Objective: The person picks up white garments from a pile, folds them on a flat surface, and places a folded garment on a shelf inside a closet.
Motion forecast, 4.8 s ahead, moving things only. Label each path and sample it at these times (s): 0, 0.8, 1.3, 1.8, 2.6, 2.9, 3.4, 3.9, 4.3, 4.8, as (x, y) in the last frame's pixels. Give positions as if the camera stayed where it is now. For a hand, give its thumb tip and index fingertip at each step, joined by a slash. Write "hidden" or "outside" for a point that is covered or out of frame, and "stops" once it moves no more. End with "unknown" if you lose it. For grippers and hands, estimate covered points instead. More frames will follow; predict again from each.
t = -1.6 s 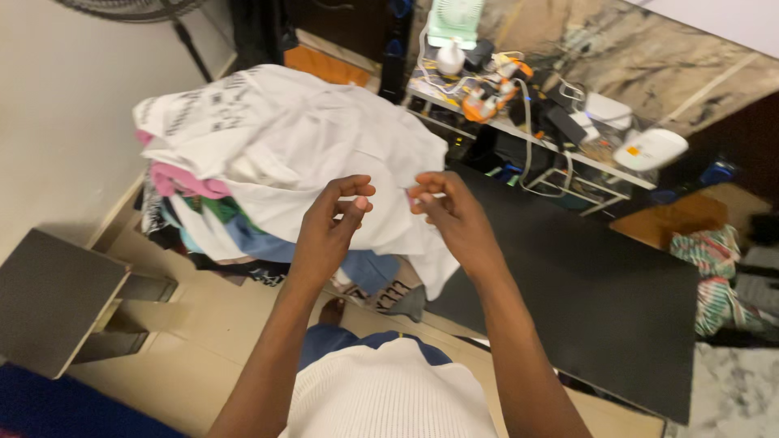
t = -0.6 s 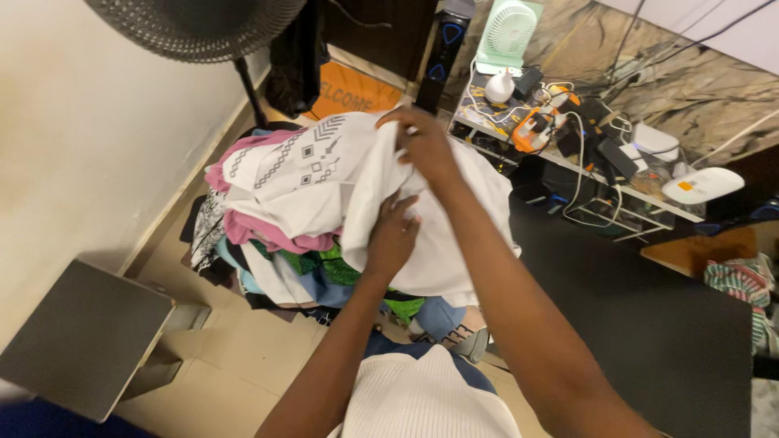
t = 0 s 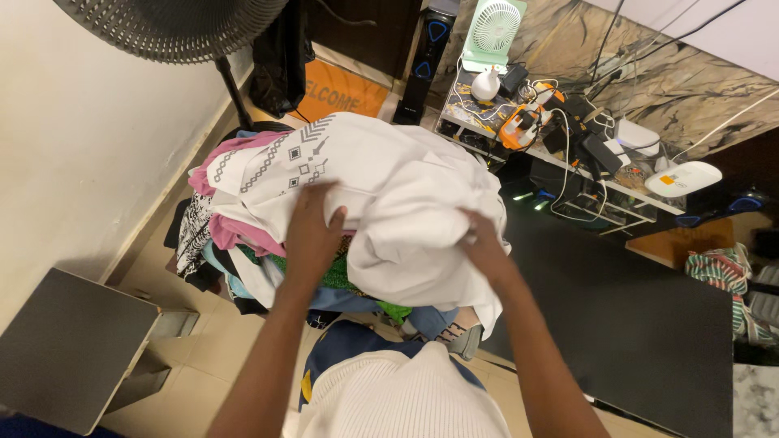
white shirt with gray geometric pattern: (323, 161) (514, 92) (449, 196) (535, 199) (645, 348) (654, 356) (778, 414) (749, 359) (718, 422) outside
white drawstring trousers: (420, 243) (437, 236) (437, 236) (437, 236) (362, 203) (355, 218) stops
left hand: (344, 211)/(332, 181) (515, 52)/(512, 25) (483, 259)/(487, 242) (379, 229)/(380, 192) (368, 193)/(359, 162) (582, 355)/(594, 321) (735, 338)/(738, 306) outside (686, 358)/(686, 367) outside
right hand: (452, 238)/(457, 207) (379, 247)/(372, 223) (463, 237)/(454, 223) (617, 208)/(604, 182) (680, 329)/(682, 311) (653, 342)/(650, 321) outside (693, 406)/(701, 389) (693, 422)/(706, 406) (665, 397)/(698, 398)

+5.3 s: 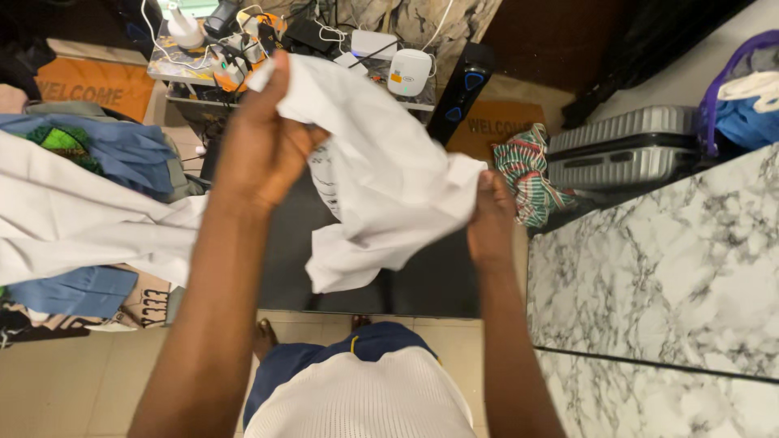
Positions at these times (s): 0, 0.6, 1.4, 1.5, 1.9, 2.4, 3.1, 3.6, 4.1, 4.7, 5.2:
white shirt with gray geometric pattern: (383, 176) (330, 152) (354, 115) (333, 78) (303, 142) (335, 226) (327, 230) (319, 250) (314, 265) (314, 266) (323, 249)
left hand: (274, 60)/(305, 57) (196, 14)/(243, 8) unknown
right hand: (484, 177)/(465, 176) (443, 277)/(452, 274) (540, 113)/(543, 109) (573, 101)/(564, 92) (504, 210)/(495, 196) (476, 302)/(470, 292) (466, 293)/(462, 283) (474, 314)/(467, 305) (474, 316)/(472, 312) (465, 319)/(467, 317) (497, 274)/(496, 268)

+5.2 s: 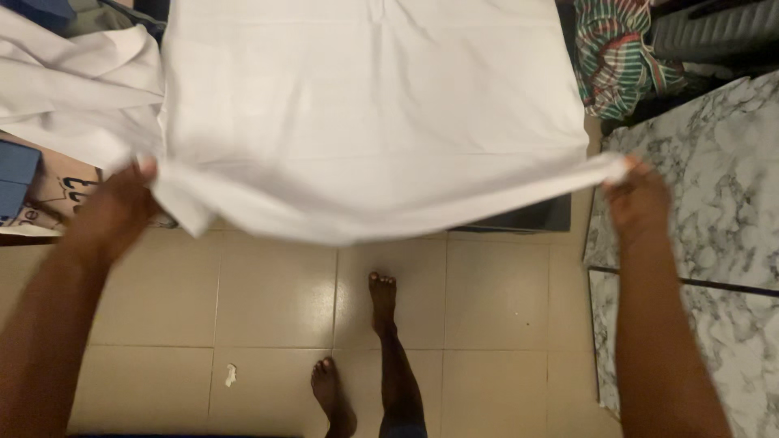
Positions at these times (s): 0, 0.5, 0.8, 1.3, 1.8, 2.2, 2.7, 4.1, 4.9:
white shirt with gray geometric pattern: (371, 116) (379, 8) (346, 90) (361, 110) (383, 50) (387, 47) (388, 78) (382, 74) (368, 43)
left hand: (152, 166)/(161, 179) outside/(7, 10) (88, 179)/(104, 191) (110, 202)/(109, 189) (188, 58)/(165, 39) (222, 113)/(185, 89) (204, 159)/(183, 146) (225, 137)/(221, 110) (224, 54)/(226, 44)

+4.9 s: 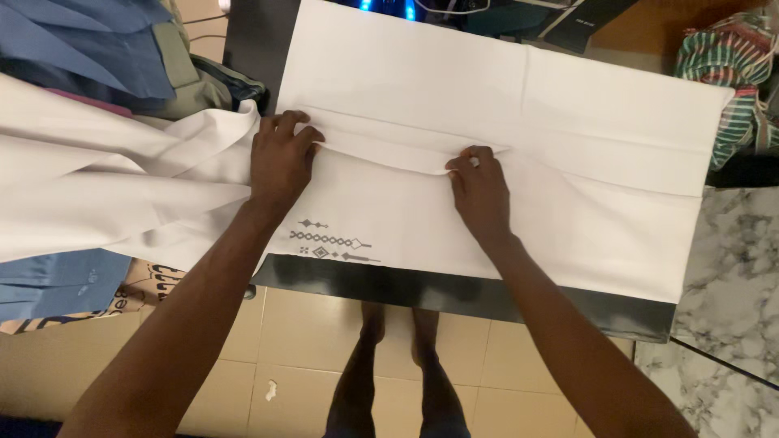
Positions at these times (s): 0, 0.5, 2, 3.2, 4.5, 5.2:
white shirt with gray geometric pattern: (487, 158) (480, 153) (493, 157) (512, 160) (478, 197) (481, 202)
left hand: (315, 149)/(319, 139) (299, 149)/(305, 136) (424, 57)/(420, 33) (355, 62)/(342, 78) (330, 219)/(333, 219) (329, 163)/(336, 138)
right hand: (453, 174)/(452, 165) (450, 169)/(451, 158) (709, 87)/(708, 83) (741, 133)/(743, 132) (690, 254)/(715, 250) (631, 209)/(646, 191)

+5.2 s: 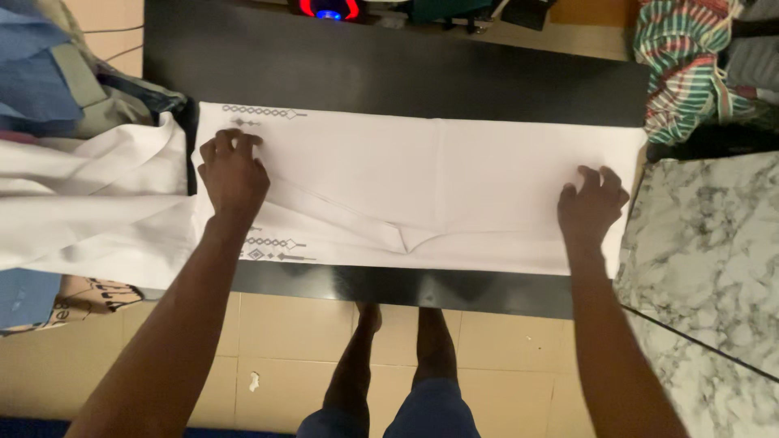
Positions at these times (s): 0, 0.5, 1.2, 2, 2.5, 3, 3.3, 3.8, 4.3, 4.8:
white shirt with gray geometric pattern: (420, 192) (413, 192) (412, 187) (421, 184) (419, 180) (422, 183) (408, 172) stops
left hand: (253, 166)/(258, 141) (250, 200)/(258, 179) (250, 193)/(251, 181) (276, 138)/(282, 125) (267, 143)/(261, 129) (251, 161)/(247, 130) (273, 203)/(261, 176) (302, 211)/(273, 208) (328, 227)/(299, 205) outside
right hand: (563, 188)/(575, 170) (368, 235)/(366, 221) (379, 226)/(382, 210) (396, 198)/(397, 188) (401, 193)/(405, 184) (412, 197)/(419, 181) (441, 219)/(446, 201) (595, 227)/(597, 219) (492, 241)/(494, 220) (2, 330)/outside

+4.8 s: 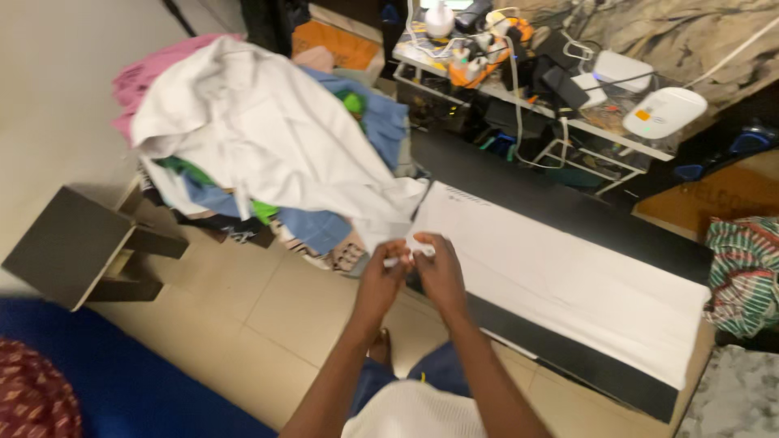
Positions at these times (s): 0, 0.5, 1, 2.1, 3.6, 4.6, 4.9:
white drawstring trousers: (268, 128) (268, 128) (268, 128) (208, 128) (230, 152) (280, 146) (285, 145)
left hand: (406, 259)/(402, 246) (319, 204)/(311, 199) (330, 178)/(334, 182) (192, 145)/(205, 136) (290, 148)/(298, 142) (365, 224)/(358, 222) (346, 232)/(346, 240)
right hand: (417, 253)/(419, 236) (383, 174)/(378, 159) (349, 130)/(340, 121) (315, 214)/(305, 199) (393, 224)/(392, 222) (476, 179)/(476, 180) (473, 184)/(476, 188)

